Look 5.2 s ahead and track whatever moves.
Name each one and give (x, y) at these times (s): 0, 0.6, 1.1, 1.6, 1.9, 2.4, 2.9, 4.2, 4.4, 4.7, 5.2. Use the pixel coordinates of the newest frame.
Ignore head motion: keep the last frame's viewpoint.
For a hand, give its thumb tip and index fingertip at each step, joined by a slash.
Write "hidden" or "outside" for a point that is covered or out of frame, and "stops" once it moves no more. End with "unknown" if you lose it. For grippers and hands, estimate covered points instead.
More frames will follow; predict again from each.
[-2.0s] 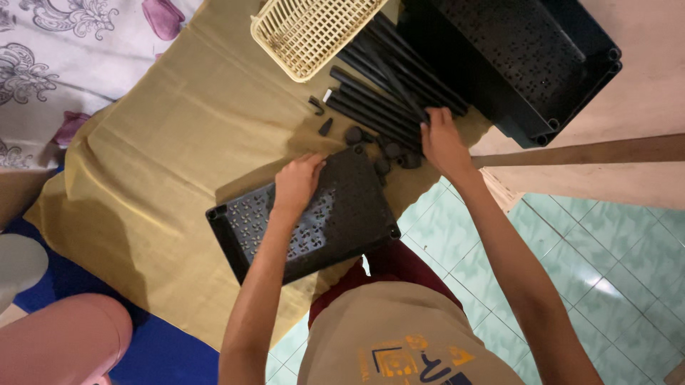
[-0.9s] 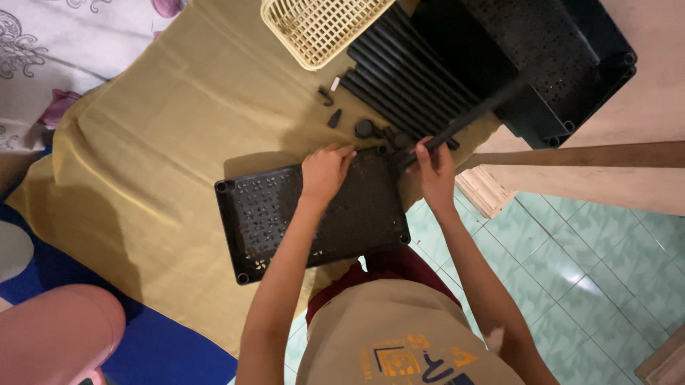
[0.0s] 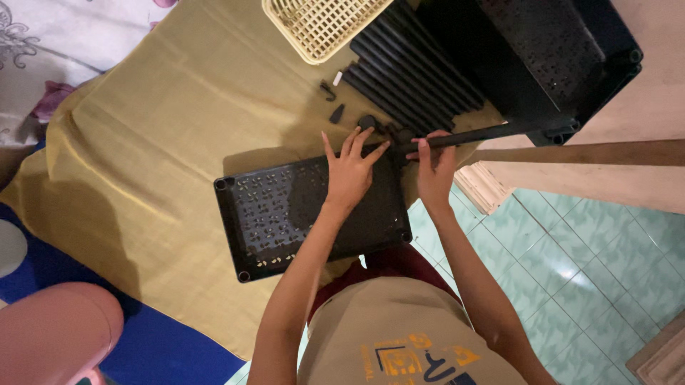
black perforated plastic tray: (314, 212) (315, 208) (314, 210) (316, 209) (314, 212) (316, 212) (316, 211) (317, 212) (319, 212) (325, 215) (363, 236)
black plastic tube: (482, 135) (467, 136) (423, 120) (418, 115) (414, 124) (406, 110) (412, 115) (403, 127) (409, 122) (470, 143) (526, 199)
bunch of black caster wheels: (385, 132) (385, 132) (385, 132) (385, 132) (385, 132) (385, 132) (385, 132) (385, 132) (385, 132) (385, 132) (456, 139)
left hand: (365, 162)/(383, 144) (361, 156)/(361, 134) (358, 145)/(367, 133) (355, 146)/(367, 132) (356, 149)/(368, 134) (356, 148)/(367, 134) (355, 148)/(367, 134) (360, 146)/(364, 139) (363, 145)/(364, 138) (387, 164)/(383, 160) (431, 170)/(434, 159)
right hand: (423, 140)/(427, 134) (413, 139)/(412, 133) (386, 134)/(393, 128) (381, 133)/(392, 126) (379, 138)/(391, 131) (397, 131)/(384, 111) (395, 135)/(393, 122) (386, 110)/(390, 139) (389, 98)/(392, 131) (439, 119)/(436, 151) (491, 172)/(489, 198)

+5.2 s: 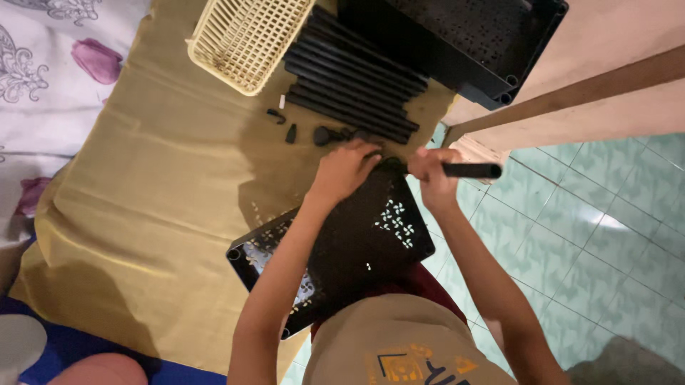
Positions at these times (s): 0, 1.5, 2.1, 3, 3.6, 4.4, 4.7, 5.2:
black perforated plastic tray: (331, 246) (378, 221) (379, 202) (352, 167) (352, 167) (357, 174) stops
black plastic tube: (452, 170) (513, 162) (521, 140) (464, 107) stops
black plastic tube: (347, 119) (347, 119) (340, 121) (330, 173) (329, 159) (244, 73) (238, 94) (231, 124)
bunch of black caster wheels: (342, 137) (273, 134) (249, 123) stops
left hand: (377, 165)/(378, 155) (321, 146)/(327, 126) (349, 134)/(364, 121) (358, 206)/(381, 202) (348, 218)/(364, 213) (267, 127)/(256, 111) (265, 129)/(258, 116) (263, 139)/(253, 123)
right hand: (425, 152)/(434, 177) (489, 129)/(488, 158) (506, 109)/(501, 138) (460, 113)/(479, 109) (336, 162)/(325, 166) (246, 108)/(243, 92) (248, 122)/(239, 106) (249, 139)/(245, 121)

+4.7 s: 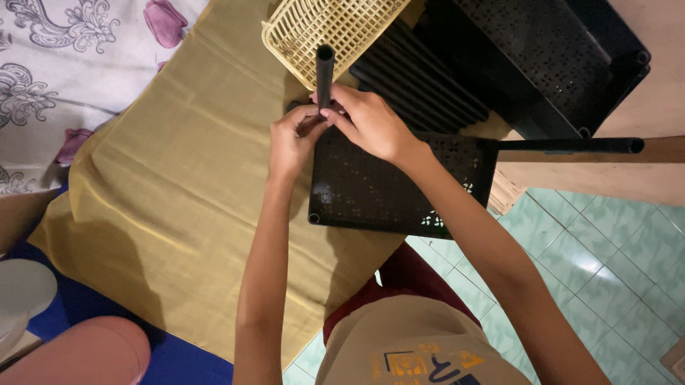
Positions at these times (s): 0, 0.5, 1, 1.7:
black plastic tube: (324, 83) (306, 112) (310, 112) (317, 117)
left hand: (329, 121)/(325, 107) (321, 130)/(316, 113) (322, 151)/(318, 139) (323, 154)/(319, 137)
right hand: (325, 113)/(319, 95) (318, 129)/(318, 110) (281, 124)/(295, 126) (292, 101)/(311, 127)

